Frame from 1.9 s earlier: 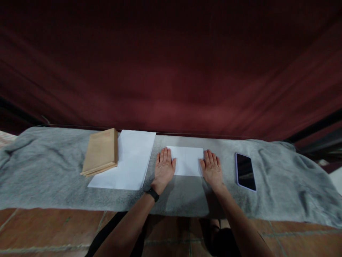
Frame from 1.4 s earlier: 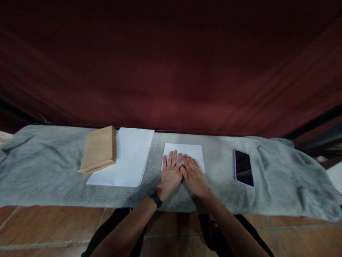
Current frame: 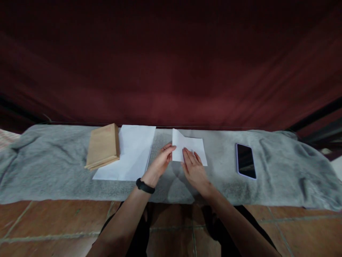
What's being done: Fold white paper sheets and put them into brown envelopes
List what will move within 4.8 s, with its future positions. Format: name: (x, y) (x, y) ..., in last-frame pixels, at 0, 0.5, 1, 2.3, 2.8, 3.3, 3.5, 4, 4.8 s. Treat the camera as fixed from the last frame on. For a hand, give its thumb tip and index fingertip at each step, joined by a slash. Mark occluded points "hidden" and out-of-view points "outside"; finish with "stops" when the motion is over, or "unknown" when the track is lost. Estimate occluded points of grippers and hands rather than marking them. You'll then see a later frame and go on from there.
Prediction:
folded white paper sheet: (189, 150) (189, 146) (182, 155) stops
left hand: (176, 146)/(177, 147) (181, 153)/(179, 146) unknown
right hand: (183, 163)/(183, 150) (203, 148)/(204, 146) (201, 162)/(200, 152) (196, 162)/(194, 161) (197, 160)/(194, 158) (180, 157)/(177, 152) (179, 157)/(176, 151) (179, 153)/(180, 145) (193, 154)/(198, 145)

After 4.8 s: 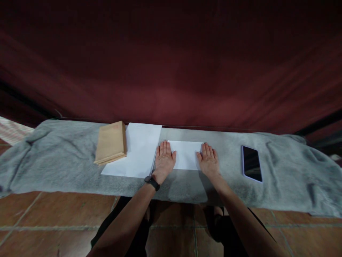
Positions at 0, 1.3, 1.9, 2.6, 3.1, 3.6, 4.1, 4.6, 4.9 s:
left hand: (174, 152)/(167, 143) (184, 157)/(186, 148) (181, 153)/(177, 143) (178, 152)/(173, 143) (190, 156)/(187, 146) (192, 155)/(187, 145) (197, 170)/(192, 156) (200, 186)/(197, 168) (200, 190)/(197, 173)
right hand: (198, 154)/(204, 145) (187, 157)/(187, 148) (190, 155)/(194, 145) (198, 156)/(204, 146) (200, 159)/(205, 149) (201, 162)/(204, 153) (203, 162)/(204, 153) (190, 161)/(186, 153) (185, 160)/(183, 152)

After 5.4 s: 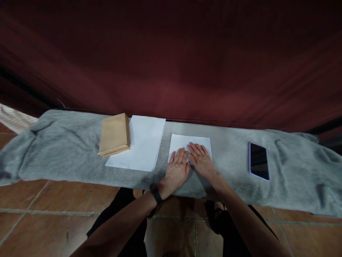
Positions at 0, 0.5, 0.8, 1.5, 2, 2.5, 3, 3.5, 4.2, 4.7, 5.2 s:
folded white paper sheet: (190, 149) (190, 150) (190, 150) (190, 150) (190, 149) (195, 144) (191, 150) (189, 155) (189, 154) (191, 146) (190, 145)
left hand: (188, 165)/(188, 153) (190, 161)/(188, 148) (191, 159)/(187, 146) (189, 154)/(182, 141) (189, 154)/(182, 141) (185, 148)/(180, 137) (179, 139)/(182, 135) (196, 160)/(201, 153) (180, 154)/(187, 150) (178, 156)/(179, 155) (178, 149)/(178, 150)
right hand: (191, 155)/(188, 147) (193, 156)/(193, 146) (196, 156)/(200, 144) (211, 153)/(212, 149) (210, 152)/(210, 153) (213, 145)/(213, 145) (200, 165)/(194, 163) (196, 176)/(189, 177) (209, 168)/(198, 161) (203, 154)/(201, 155) (202, 151)/(204, 146)

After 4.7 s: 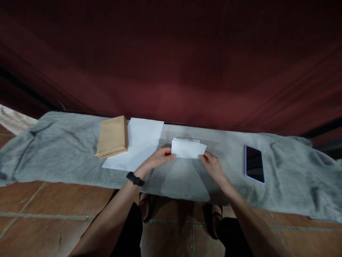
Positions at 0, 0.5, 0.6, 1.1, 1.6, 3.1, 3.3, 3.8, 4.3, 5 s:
left hand: (175, 158)/(176, 157) (175, 151)/(175, 152) (175, 151)/(175, 152) (174, 152)/(172, 147) (182, 155)/(184, 148) (195, 157)/(196, 148) (196, 154)/(198, 146) (198, 151)/(200, 144) (197, 157)/(198, 147) (194, 167)/(194, 154)
right hand: (200, 156)/(198, 157) (199, 154)/(201, 149) (199, 154)/(201, 148) (199, 154)/(200, 149) (194, 159)/(188, 150) (198, 162)/(199, 151) (198, 163)/(197, 152) (194, 166)/(195, 155) (198, 163)/(195, 155) (197, 153)/(197, 145)

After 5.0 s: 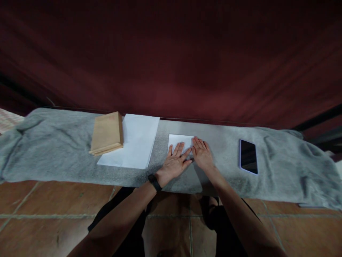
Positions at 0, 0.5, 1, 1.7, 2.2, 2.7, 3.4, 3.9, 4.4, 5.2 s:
left hand: (190, 162)/(190, 149) (190, 167)/(186, 152) (184, 166)/(176, 152) (188, 151)/(184, 140) (187, 150)/(187, 140) (183, 152)/(183, 142) (183, 153)/(183, 143) (179, 154)/(180, 145) (172, 156)/(180, 149) (173, 136)/(173, 139)
right hand: (193, 148)/(193, 140) (190, 150)/(194, 139) (195, 150)/(194, 141) (196, 149)/(195, 141) (191, 149)/(189, 141) (196, 149)/(195, 141) (188, 156)/(186, 146) (190, 155)/(192, 143) (191, 154)/(193, 143) (200, 142)/(197, 143)

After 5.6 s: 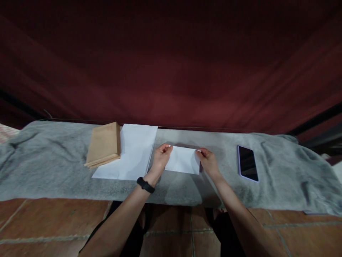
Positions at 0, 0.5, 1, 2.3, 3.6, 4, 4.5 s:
left hand: (173, 147)/(172, 150) (171, 151)/(172, 150) (172, 152)/(171, 149) (186, 167)/(187, 155) (178, 162)/(171, 151) (182, 165)/(181, 152) (197, 184)/(197, 166)
right hand: (197, 151)/(195, 154) (196, 153)/(196, 153) (195, 152)/(195, 151) (182, 161)/(180, 152) (189, 165)/(195, 153) (192, 165)/(196, 153) (199, 162)/(196, 153)

